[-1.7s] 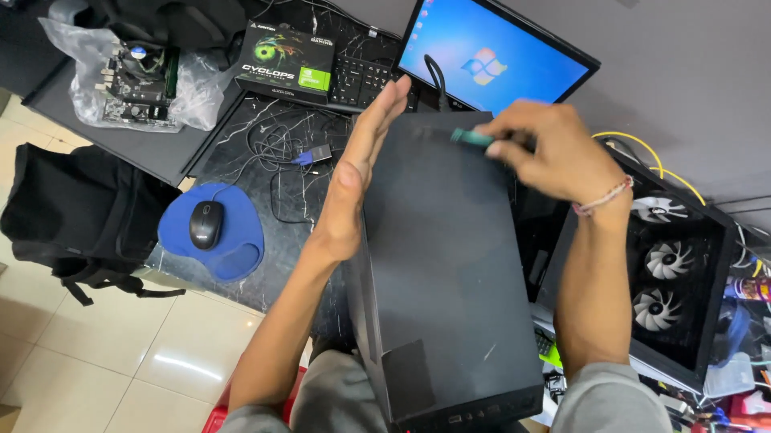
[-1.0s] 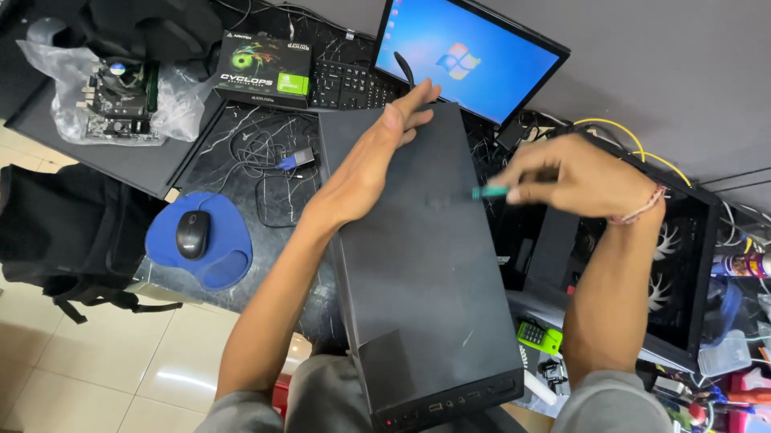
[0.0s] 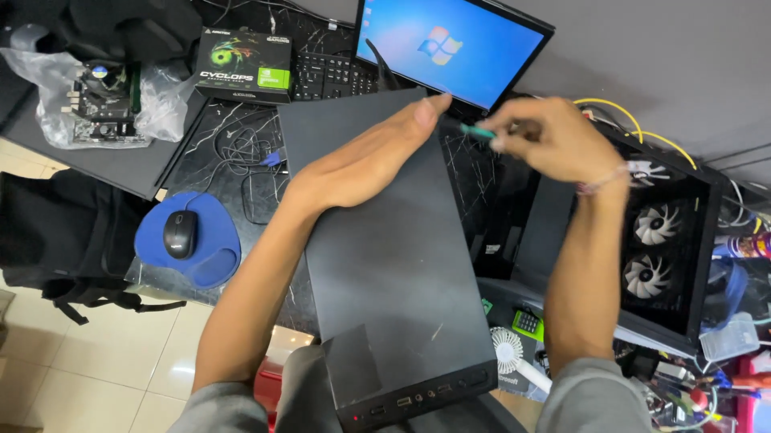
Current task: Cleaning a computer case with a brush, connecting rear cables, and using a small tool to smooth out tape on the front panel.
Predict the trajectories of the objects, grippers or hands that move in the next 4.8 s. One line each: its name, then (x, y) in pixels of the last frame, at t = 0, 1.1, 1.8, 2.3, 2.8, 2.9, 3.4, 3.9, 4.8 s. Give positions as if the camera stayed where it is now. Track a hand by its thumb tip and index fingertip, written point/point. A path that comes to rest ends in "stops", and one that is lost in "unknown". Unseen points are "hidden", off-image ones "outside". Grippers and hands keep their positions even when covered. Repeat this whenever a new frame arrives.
black and teal toothbrush: (484, 135) (517, 343) (481, 256) (461, 320) (455, 361) (440, 367) (408, 381) (381, 319) (387, 305)
left hand: (427, 112)/(446, 95) (390, 395)/(440, 263) (322, 397)/(388, 262) (297, 417)/(385, 268) outside/(417, 311) outside/(413, 316) outside/(357, 345) outside/(273, 321) (320, 350)/(294, 280)
right hand: (492, 143)/(480, 135) (534, 348)/(505, 341) (499, 268)/(480, 250) (476, 325)/(452, 313) (473, 360)/(445, 353) (458, 366)/(432, 361) (439, 368)/(398, 375) (411, 312)/(371, 318) (418, 295)/(379, 300)

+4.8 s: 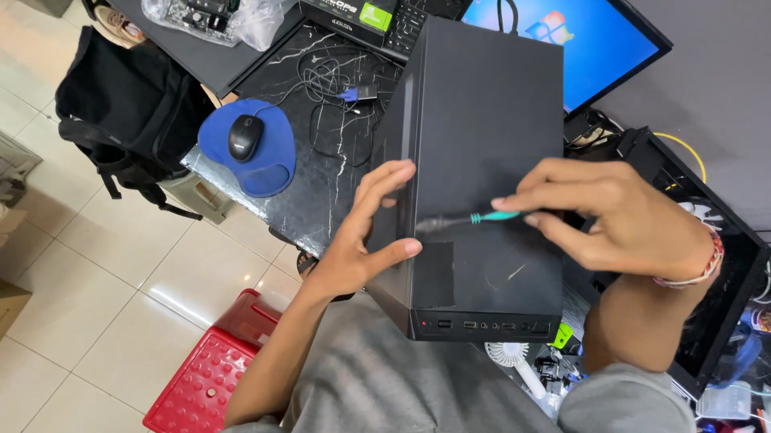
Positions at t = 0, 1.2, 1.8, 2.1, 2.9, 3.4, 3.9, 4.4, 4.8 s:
black and teal toothbrush: (499, 216) (555, 243) (592, 301) (592, 312) (542, 303) (545, 254) (610, 290) (603, 216) (607, 93)
left hand: (417, 243)/(412, 171) (448, 262)/(500, 186) (585, 295)/(609, 236) (580, 303)/(597, 251) (538, 300)/(579, 248) (484, 257)/(542, 202) (625, 268)/(632, 224) (604, 176)/(587, 158) (557, 49)/(551, 28)
right hand: (532, 216)/(496, 208) (571, 253)/(552, 239) (620, 312)/(588, 298) (614, 324)/(580, 305) (566, 308)/(537, 298) (569, 263)/(543, 250) (629, 303)/(603, 286) (617, 228)/(597, 211) (617, 114)/(611, 88)

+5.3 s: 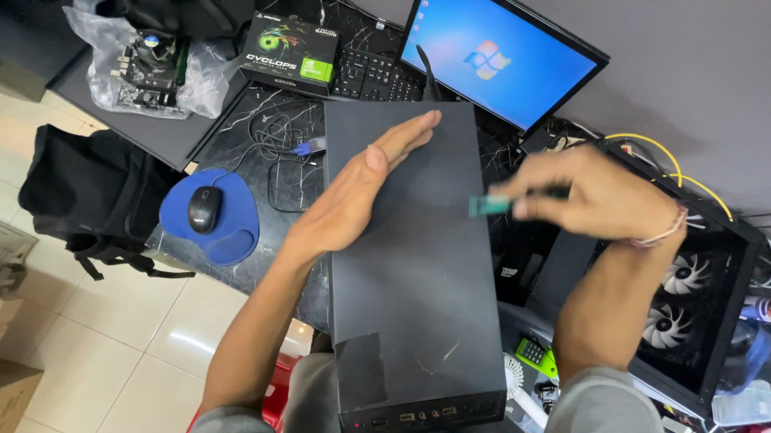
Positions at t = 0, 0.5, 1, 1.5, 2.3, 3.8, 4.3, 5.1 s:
black and teal toothbrush: (495, 204) (479, 150) (403, 112) (374, 164) (384, 319) (420, 325) (353, 299) (355, 287)
left hand: (377, 150)/(430, 116) (295, 118)/(370, 79) (221, 109)/(293, 55) (194, 141)/(270, 80) (191, 422)/(315, 284) (323, 348)/(313, 280) (321, 357)/(316, 280) (321, 358)/(315, 283)
right hand: (513, 213)/(491, 199) (497, 165)/(478, 148) (425, 122)/(404, 111) (400, 167)/(370, 162) (409, 314)/(380, 314) (445, 335)/(415, 321) (346, 342)/(375, 313) (355, 331)/(389, 310)

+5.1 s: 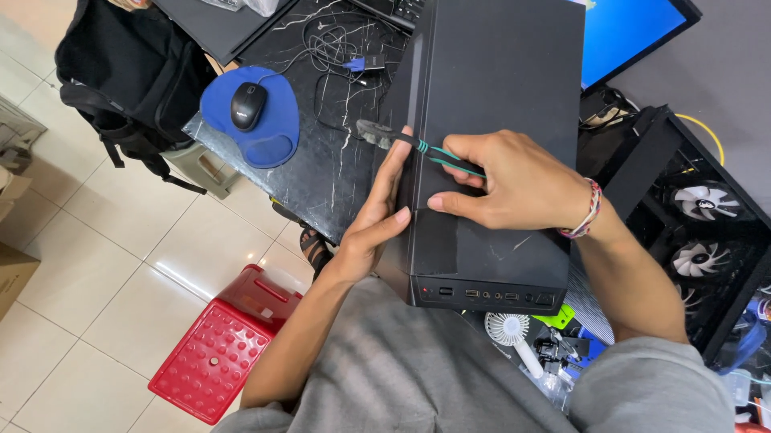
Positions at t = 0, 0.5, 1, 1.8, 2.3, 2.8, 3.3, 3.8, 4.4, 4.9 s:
black and teal toothbrush: (446, 156) (442, 159) (440, 161) (437, 167) (434, 171) (436, 169) (442, 168) (457, 178) (510, 241) (512, 273)
left hand: (408, 211)/(408, 144) (415, 210)/(409, 139) (414, 205)/(411, 140) (415, 223)/(408, 143) (412, 232)/(409, 141) (424, 215)/(405, 140) (414, 208)/(407, 142) stops
right hand: (433, 203)/(477, 183) (428, 210)/(474, 185) (424, 206)/(473, 185) (418, 207)/(471, 188) (421, 217)/(468, 194) (420, 208)/(470, 194) (428, 207)/(476, 189) (460, 197)/(474, 194) (528, 241)/(507, 233) (531, 275)/(505, 261)

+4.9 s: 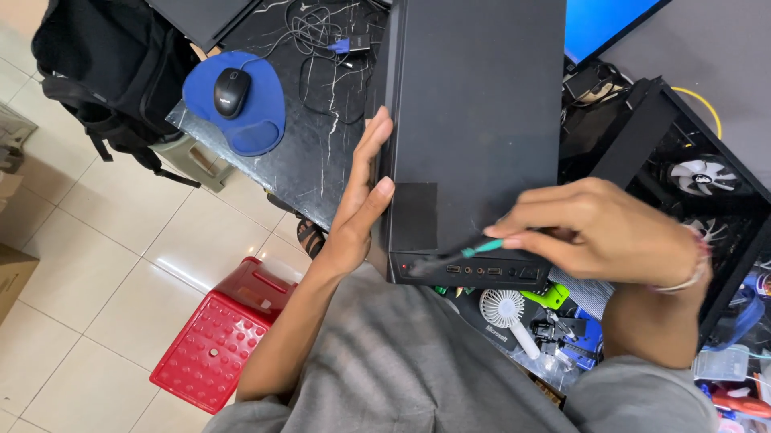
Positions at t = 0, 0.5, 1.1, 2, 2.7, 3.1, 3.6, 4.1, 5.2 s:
black and teal toothbrush: (489, 245) (509, 259) (544, 264) (600, 261) (562, 219) (588, 238) (579, 234) (570, 197) (601, 230)
left hand: (389, 182)/(388, 122) (392, 175)/(392, 120) (524, 252)/(551, 207) (594, 238)/(592, 175) (515, 188)/(541, 111) (483, 261)/(514, 151) (461, 255)/(513, 152) (482, 210)/(509, 151) (572, 123)/(593, 116)
right hand: (508, 246)/(483, 234) (527, 260)/(500, 251) (564, 266)/(543, 258) (616, 267)/(595, 257) (580, 223)/(565, 215) (610, 243)/(592, 236) (596, 241)/(579, 231) (582, 206)/(575, 187) (623, 238)/(612, 238)

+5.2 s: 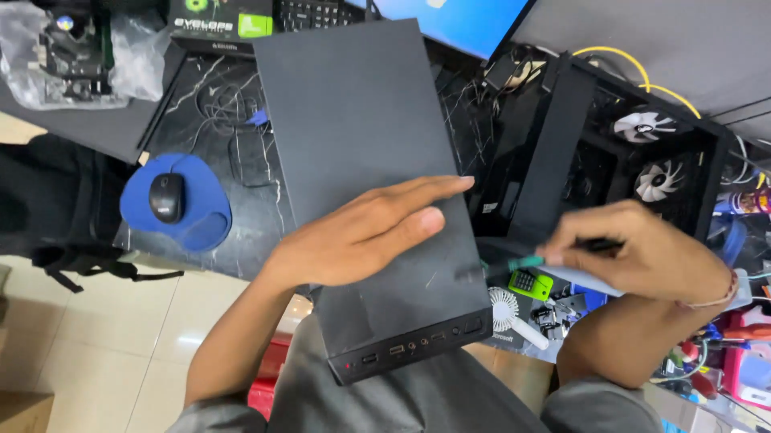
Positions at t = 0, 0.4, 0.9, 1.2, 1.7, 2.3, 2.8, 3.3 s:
black and teal toothbrush: (531, 261) (528, 245) (470, 170) (428, 162) (400, 142) (363, 135) (371, 30) (475, 62)
left hand: (437, 217)/(470, 181) (419, 146)/(453, 125) (373, 119)/(417, 89) (312, 88)/(386, 62) (197, 33)/outside (133, 29)/outside outside outside
right hand: (553, 265)/(544, 266) (544, 246)/(530, 245) (483, 173)/(482, 176) (441, 163)/(440, 165) (411, 140)/(407, 139) (389, 130)/(364, 129) (404, 39)/(374, 29) (503, 72)/(483, 52)

